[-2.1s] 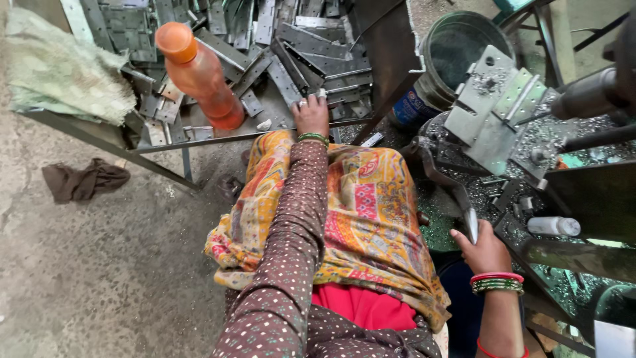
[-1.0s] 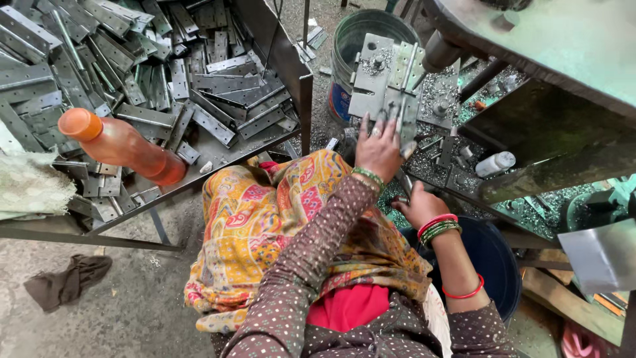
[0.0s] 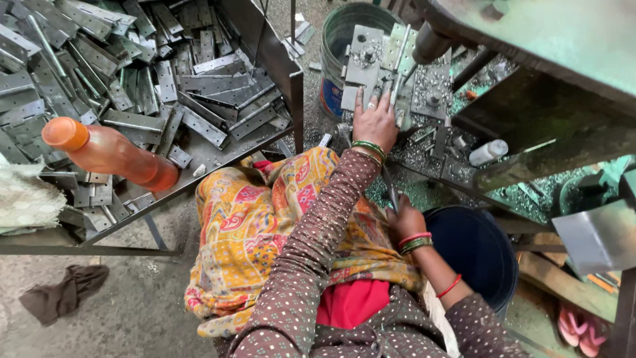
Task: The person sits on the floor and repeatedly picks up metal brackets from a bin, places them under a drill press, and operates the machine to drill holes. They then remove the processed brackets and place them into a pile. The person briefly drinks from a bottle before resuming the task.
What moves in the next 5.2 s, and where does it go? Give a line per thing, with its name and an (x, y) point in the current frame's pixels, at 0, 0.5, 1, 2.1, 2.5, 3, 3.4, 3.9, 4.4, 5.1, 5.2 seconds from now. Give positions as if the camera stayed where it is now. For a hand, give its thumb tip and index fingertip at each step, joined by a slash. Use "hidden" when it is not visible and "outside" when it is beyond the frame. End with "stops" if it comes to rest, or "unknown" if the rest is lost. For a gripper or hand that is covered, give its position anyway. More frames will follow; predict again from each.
steel hinge: (396, 92) (393, 77) (395, 63) (392, 103) (398, 105) (382, 98) (395, 105) (393, 99) (391, 83) (398, 66) (399, 58)
curved metal lever handle: (392, 193) (391, 195) (392, 183) (399, 176) (403, 183) (407, 185) (403, 180) (394, 183) (391, 190) (403, 177) (404, 176)
left hand: (386, 116)/(386, 104) (386, 106)/(386, 93) (386, 100)/(387, 90) (387, 139)/(387, 130) (403, 134)/(399, 131) (374, 106)/(371, 92) (387, 126)/(386, 111) (384, 121)/(383, 111) (380, 120)/(380, 116) (388, 107)/(387, 105) (389, 100)/(386, 101)
right hand: (383, 212)/(397, 202) (386, 208)/(397, 194) (389, 196)/(404, 192) (408, 173)/(425, 164) (421, 171)/(436, 164) (415, 174)/(427, 169) (409, 179)/(424, 172) (387, 202)/(408, 190) (383, 203)/(400, 196) (394, 192)/(414, 188) (394, 191)/(414, 188)

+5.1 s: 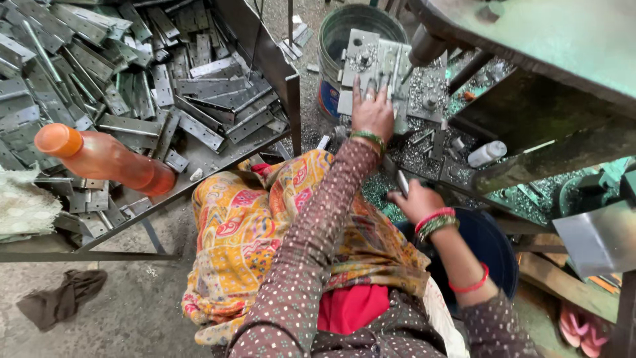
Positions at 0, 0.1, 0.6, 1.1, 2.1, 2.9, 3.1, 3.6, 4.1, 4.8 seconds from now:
steel hinge: (395, 70) (396, 62) (395, 63) (395, 63) (395, 63) (396, 49) (392, 48) (394, 45) (397, 31) hidden
steel hinge: (250, 125) (250, 125) (250, 125) (262, 120) (355, 99) (393, 95) (389, 94) (390, 93) (393, 78) (396, 74)
curved metal lever handle: (401, 181) (402, 180) (412, 194) (410, 188) (400, 181) (393, 194) stops
left hand: (385, 111)/(384, 109) (386, 104)/(384, 105) (348, 116)/(343, 109) (258, 128)/(256, 117) (364, 115)/(362, 97) (384, 119)/(383, 105) (382, 121)/(381, 109) (382, 127)/(381, 116) (384, 114)/(380, 105) (387, 113)/(387, 104)
right hand: (392, 197)/(412, 193) (392, 196)/(412, 193) (401, 208)/(423, 208) (399, 204)/(417, 204) (389, 197)/(412, 196) (384, 205)/(400, 202) (381, 205)/(400, 199) (383, 211)/(401, 201) (384, 208)/(395, 196) (385, 204)/(403, 201)

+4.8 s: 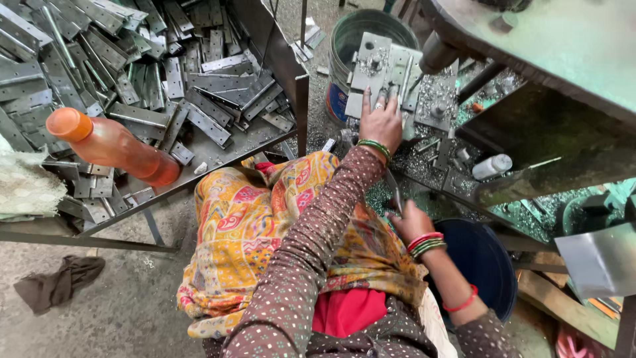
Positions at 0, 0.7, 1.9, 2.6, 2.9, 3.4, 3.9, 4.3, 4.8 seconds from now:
steel hinge: (404, 78) (397, 77) (385, 104) (396, 105) (395, 106) (400, 108) (398, 92) (399, 90) (403, 78)
curved metal lever handle: (395, 194) (401, 186) (406, 191) (395, 196) (401, 186) (405, 189) (402, 183) (394, 201) (390, 205)
left hand: (393, 117)/(394, 108) (392, 119)/(390, 120) (385, 117)/(362, 98) (395, 128)/(390, 114) (392, 140)/(387, 124) (392, 134)/(391, 126) (395, 116)/(388, 108) (394, 121)/(390, 112) (393, 115)/(391, 109)
right hand: (386, 208)/(404, 206) (402, 194)/(418, 188) (414, 187)/(429, 179) (386, 211)/(405, 200) (389, 201)/(410, 195) (394, 205)/(415, 203) (391, 201)/(414, 194) (384, 218)/(398, 207) (384, 219)/(402, 208)

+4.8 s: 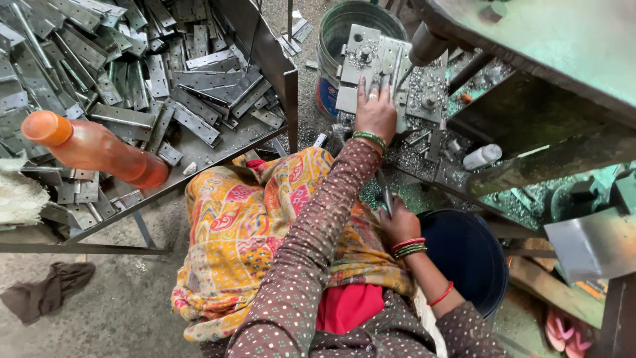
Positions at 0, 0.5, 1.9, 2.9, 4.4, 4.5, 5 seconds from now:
steel hinge: (396, 68) (391, 50) (402, 62) (392, 57) hidden hidden hidden
steel hinge: (250, 97) (250, 97) (233, 90) (389, 104) (392, 69) (392, 70) (391, 51)
curved metal lever handle: (386, 196) (388, 191) (403, 187) (394, 175) (383, 193) (386, 189) (387, 187)
left hand: (386, 106)/(384, 99) (385, 92)/(385, 95) (240, 95)/(236, 86) (378, 128)/(377, 115) (385, 109)/(383, 102) (384, 109)/(382, 101) (384, 87)/(381, 87)
right hand: (379, 210)/(397, 199) (384, 205)/(402, 202) (393, 203)/(413, 204) (380, 193)/(405, 187) (375, 206)/(389, 199) (378, 204)/(395, 197) (378, 201)/(395, 200)

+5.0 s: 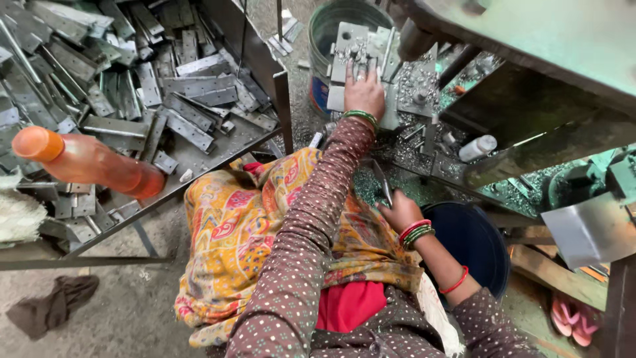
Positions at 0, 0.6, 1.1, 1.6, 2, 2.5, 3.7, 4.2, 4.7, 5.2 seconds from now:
steel hinge: (384, 54) (386, 56) (389, 130) (351, 98) (368, 98) (385, 100) (386, 69) (384, 57) stops
curved metal lever handle: (385, 190) (384, 194) (397, 188) (393, 188) (393, 185) (384, 195) (382, 196) (383, 198) (400, 191) (407, 191)
left hand: (377, 90)/(375, 90) (377, 89)/(375, 91) (377, 152)/(376, 143) (387, 108)/(381, 100) (365, 119)/(353, 99) (375, 122)/(374, 105) (381, 112)/(378, 106) (379, 92)/(380, 90) (246, 108)/(210, 104) (218, 120)/(209, 121)
right hand: (376, 205)/(393, 203) (376, 209)/(393, 199) (402, 178)/(418, 169) (400, 178)/(415, 170) (397, 178)/(411, 169) (374, 209)/(389, 193) (375, 215)/(389, 202) (378, 210)/(393, 201) (387, 207)/(412, 202) (397, 205)/(419, 205)

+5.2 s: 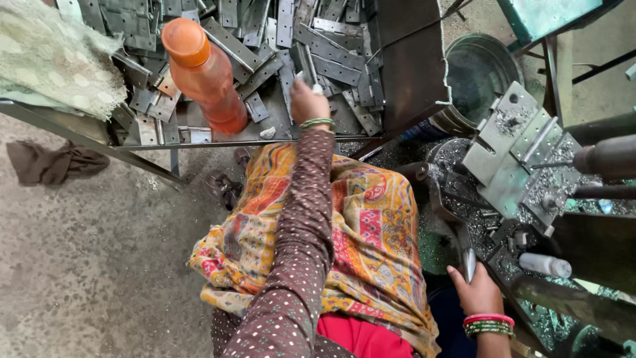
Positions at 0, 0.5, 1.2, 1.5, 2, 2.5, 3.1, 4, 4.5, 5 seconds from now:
steel hinge: (537, 140) (537, 140) (537, 140) (537, 140) (542, 128) (535, 127) (535, 127) hidden hidden hidden
steel hinge: (307, 68) (416, 115) (506, 176) (504, 189) (506, 172) (503, 169) (501, 169) (513, 158) (521, 149) (516, 135)
curved metal lever handle: (467, 259) (454, 241) (460, 243) (459, 242) (443, 246) (456, 240) (448, 238) (436, 248) (433, 251) (428, 251)
left hand: (313, 92)/(304, 87) (384, 136)/(389, 115) (483, 207)/(485, 183) (482, 214)/(484, 194) (484, 188)/(483, 176) (484, 180)/(485, 167) (479, 182)/(481, 169) (479, 185)/(479, 174) (484, 175)/(489, 162) (486, 157)/(481, 156)
right hand: (452, 268)/(470, 277) (438, 252)/(456, 255) (444, 250)/(463, 256) (443, 251)/(463, 254) (429, 255)/(444, 256) (441, 249)/(461, 253) (435, 247)/(449, 252) (422, 258)/(435, 257) (420, 260)/(432, 256) (421, 260)/(438, 253)

